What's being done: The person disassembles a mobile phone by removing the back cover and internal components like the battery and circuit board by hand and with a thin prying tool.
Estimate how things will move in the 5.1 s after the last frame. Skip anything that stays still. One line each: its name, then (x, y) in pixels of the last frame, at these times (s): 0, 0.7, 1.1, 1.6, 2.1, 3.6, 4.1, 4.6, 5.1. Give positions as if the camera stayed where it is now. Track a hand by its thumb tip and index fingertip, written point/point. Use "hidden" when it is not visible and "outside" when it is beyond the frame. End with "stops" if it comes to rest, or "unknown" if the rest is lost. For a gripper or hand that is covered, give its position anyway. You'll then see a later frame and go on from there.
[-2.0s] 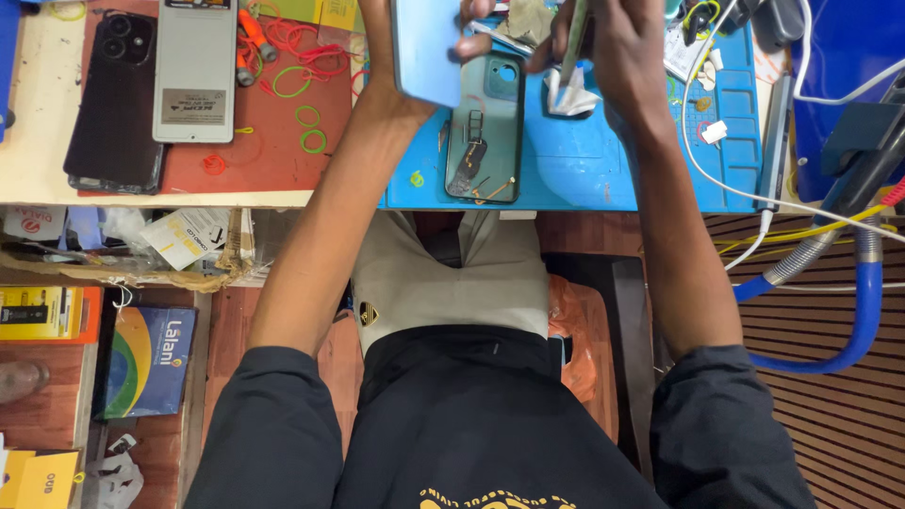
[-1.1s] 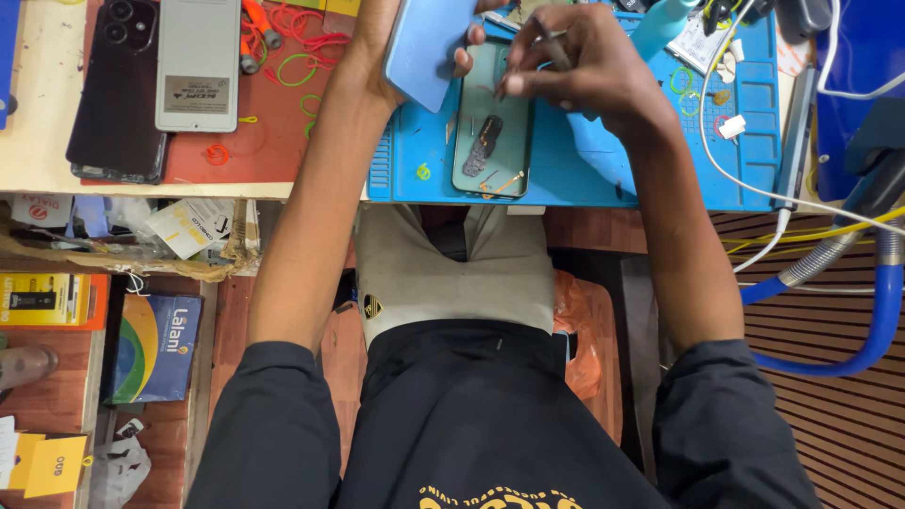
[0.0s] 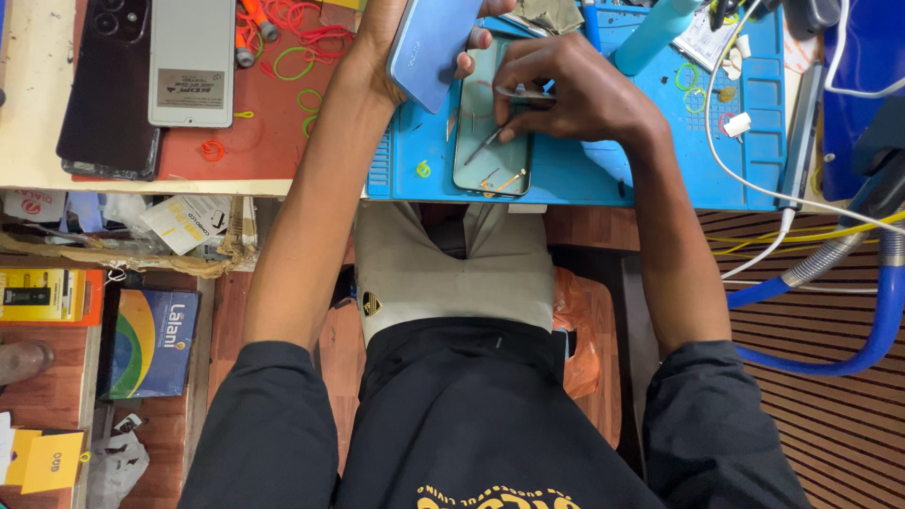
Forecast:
flat metal pry tool with label: (529, 96) (574, 23) (574, 40) (574, 49) (562, 89) (585, 46) (538, 91) (551, 70) (565, 47)
small black circuit board: (485, 144) (498, 27) (496, 42) (498, 53) (514, 125) (500, 120) stops
right hand: (509, 139)/(506, 110) (533, 47)/(528, 14) (518, 66)/(521, 14) (521, 81)/(520, 26) (534, 115)/(512, 99) (561, 79)/(570, 78) (501, 110)/(487, 93) (497, 96)/(497, 92) (515, 68)/(518, 64)

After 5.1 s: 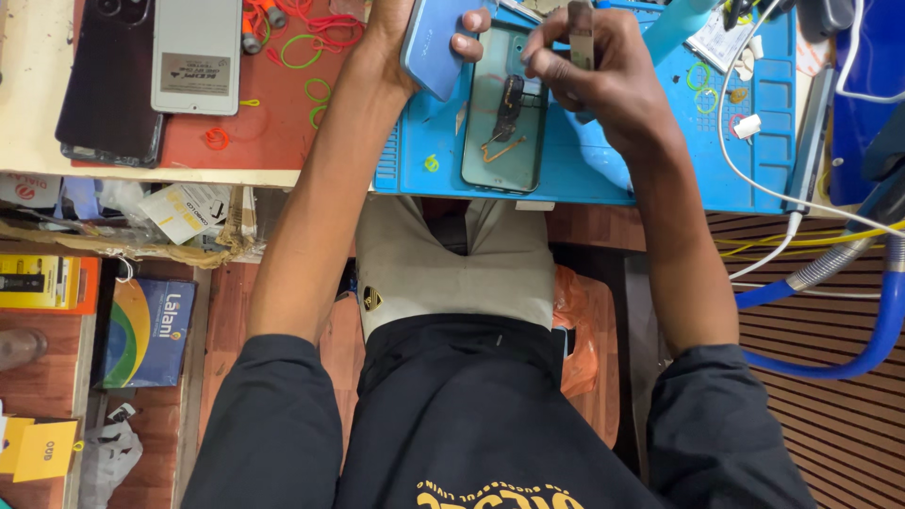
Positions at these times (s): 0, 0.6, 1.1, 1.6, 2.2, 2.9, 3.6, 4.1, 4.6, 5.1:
blue smartphone: (438, 38) (485, 42) (480, 40) (467, 23) (465, 22) (457, 24) (468, 28) (478, 28) stops
flat metal pry tool with label: (581, 42) (598, 42) (631, 65) (616, 87) (625, 89) (631, 98) (596, 144) (594, 121) (574, 122) (607, 83)
left hand: outside outside (499, 13)/outside (483, 6)/outside (506, 30)/outside (484, 18)/(469, 1) (500, 31)/(481, 12) (516, 38)/(502, 27) (522, 43)/(507, 23) (523, 46)/(508, 29)
right hand: (529, 62)/(532, 58) outside/(606, 20) (588, 60)/(594, 43) (561, 84)/(575, 61) (563, 87)/(578, 72) (562, 89)/(584, 75) (552, 96)/(574, 109) (552, 84)/(571, 73) (550, 70)/(567, 74) (553, 54)/(578, 53)

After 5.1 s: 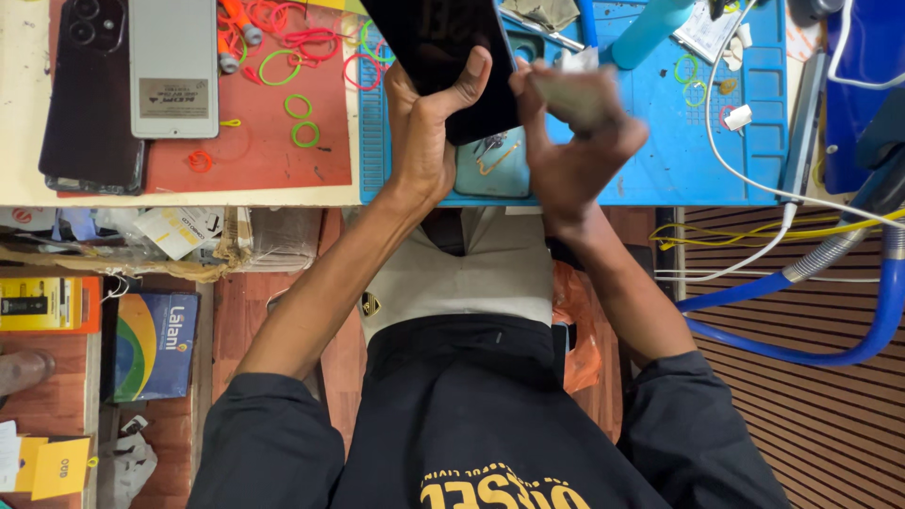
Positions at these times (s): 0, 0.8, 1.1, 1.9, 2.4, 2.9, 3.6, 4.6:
blue smartphone: (447, 54) (450, 67) (457, 72) (449, 77) (444, 86) (452, 85) (457, 91) (466, 105)
flat metal pry tool with label: (573, 96) (568, 123) (585, 139) (600, 115) (594, 116) (592, 109) (595, 98) (579, 86)
left hand: (488, 64)/(473, 48) (436, 16)/(436, 22) (438, 32)/(442, 21) (442, 44)/(439, 34) (433, 37)/(435, 25) (445, 59)/(438, 22) (464, 56)/(464, 18) (489, 76)/(468, 22)
right hand: (517, 71)/(542, 69) (520, 89)/(541, 85) (526, 97)/(553, 103) (542, 84)/(568, 76) (537, 80)/(553, 73) (524, 82)/(541, 61) (534, 80)/(553, 58) (511, 48)/(544, 55)

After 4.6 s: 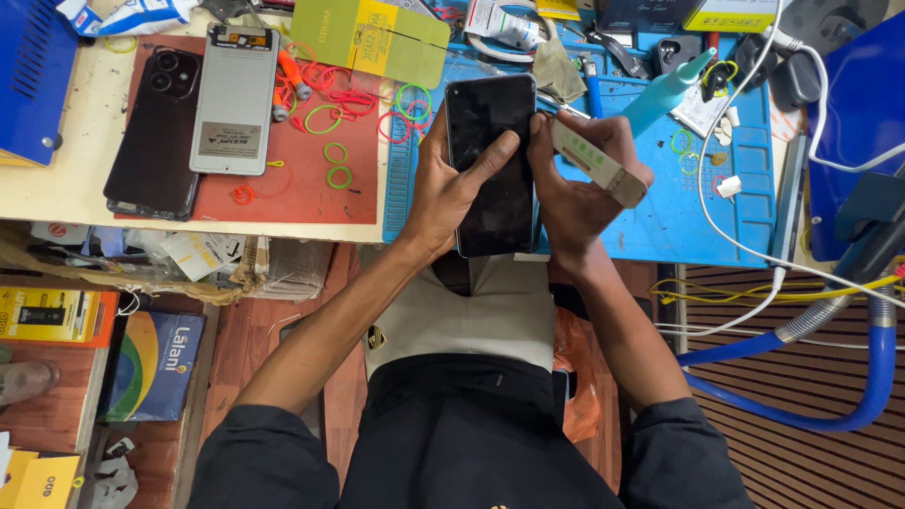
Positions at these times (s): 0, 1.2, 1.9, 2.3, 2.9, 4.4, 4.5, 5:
blue smartphone: (492, 165) (517, 201) (500, 188) (500, 191) (485, 205) stops
flat metal pry tool with label: (594, 158) (624, 110) (647, 109) (643, 112) (629, 108) (628, 116) (628, 118) (615, 121)
left hand: (515, 143)/(499, 96) (539, 187)/(533, 138) (527, 152)/(527, 112) (530, 171)/(525, 117) (527, 184)/(509, 134) (523, 181)/(528, 171) (521, 182)/(528, 174) (515, 175)/(522, 163)
right hand: (536, 121)/(564, 129) (571, 85)/(571, 89) (596, 110)/(611, 97) (590, 114)/(611, 100) (555, 134)/(577, 123) (558, 133)/(572, 119) (555, 135)/(569, 121) (549, 136)/(558, 122)

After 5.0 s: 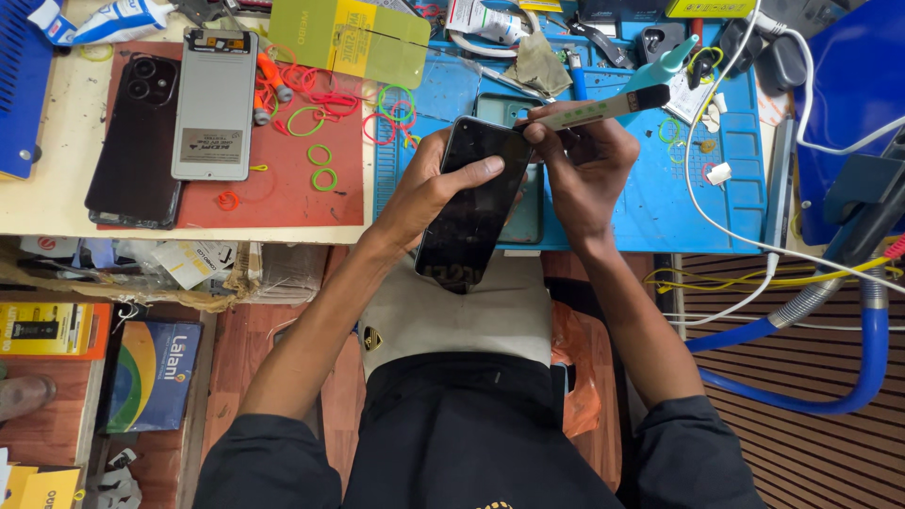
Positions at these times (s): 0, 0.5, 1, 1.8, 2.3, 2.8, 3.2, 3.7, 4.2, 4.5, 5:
blue smartphone: (474, 201) (474, 200) (479, 198) (486, 199) (485, 197) (481, 197) (474, 210) (470, 219) (506, 185) (511, 158) (495, 133)
flat metal pry tool with label: (600, 109) (600, 109) (604, 100) (605, 95) (608, 96) (606, 98) (588, 134) (564, 139) (654, 95) (684, 119) (670, 154)
left hand: (501, 166)/(509, 155) (500, 170)/(510, 149) (450, 111)/(512, 143) (457, 117)/(503, 137) (460, 115)/(502, 134) (509, 162)/(515, 160) (522, 210)/(506, 167) (523, 222)/(506, 175) (495, 219)/(510, 156) (492, 174)/(492, 108) (458, 126)/(454, 114)
right hand: (534, 127)/(543, 112) (536, 126)/(543, 112) (539, 113)/(543, 106) (540, 112)/(547, 101) (543, 114)/(549, 104) (540, 115)/(548, 107) (523, 131)/(541, 132) (510, 140)/(523, 136) (582, 103)/(592, 107) (610, 101)/(622, 98) (611, 118)/(632, 124)

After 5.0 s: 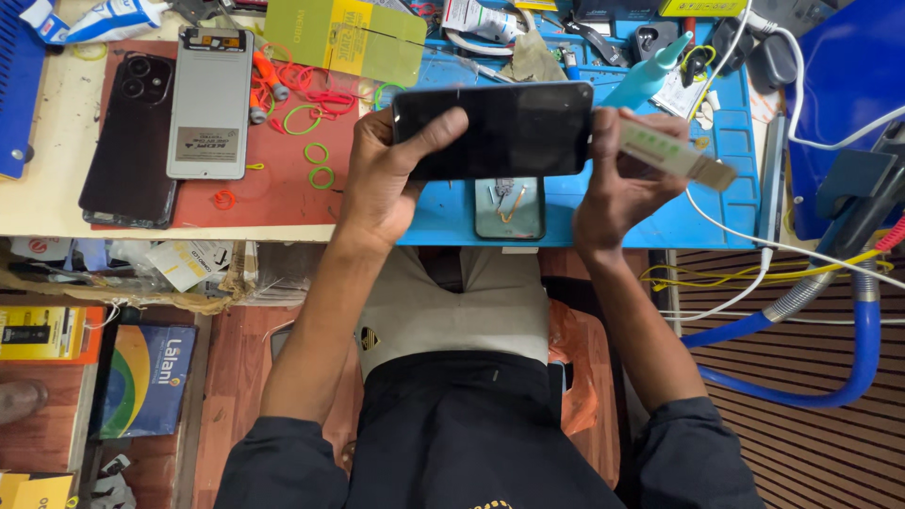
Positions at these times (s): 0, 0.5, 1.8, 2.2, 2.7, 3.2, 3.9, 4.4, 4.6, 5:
blue smartphone: (492, 131) (452, 96) (471, 17) (450, 98) (442, 108) (438, 105) (443, 114) (465, 123) (471, 135) (466, 133)
flat metal pry tool with label: (665, 151) (601, 174) (655, 108) (645, 107) (610, 165) (606, 164) (608, 164) (602, 162) (597, 161) (602, 167)
left hand: (455, 124)/(451, 113) (460, 94)/(437, 67) (499, 18)/outside (442, 85)/(436, 63) (444, 91)/(421, 77) (446, 95)/(431, 82) (406, 86)/(423, 80) (461, 96)/(459, 83) (474, 106)/(470, 99) (474, 106)/(471, 99)
right hand: (606, 116)/(627, 122) (542, 135)/(568, 141) (602, 96)/(587, 96) (590, 104)/(598, 85) (549, 154)/(575, 141) (541, 154)/(566, 143) (553, 154)/(570, 144) (539, 149)/(561, 136) stops

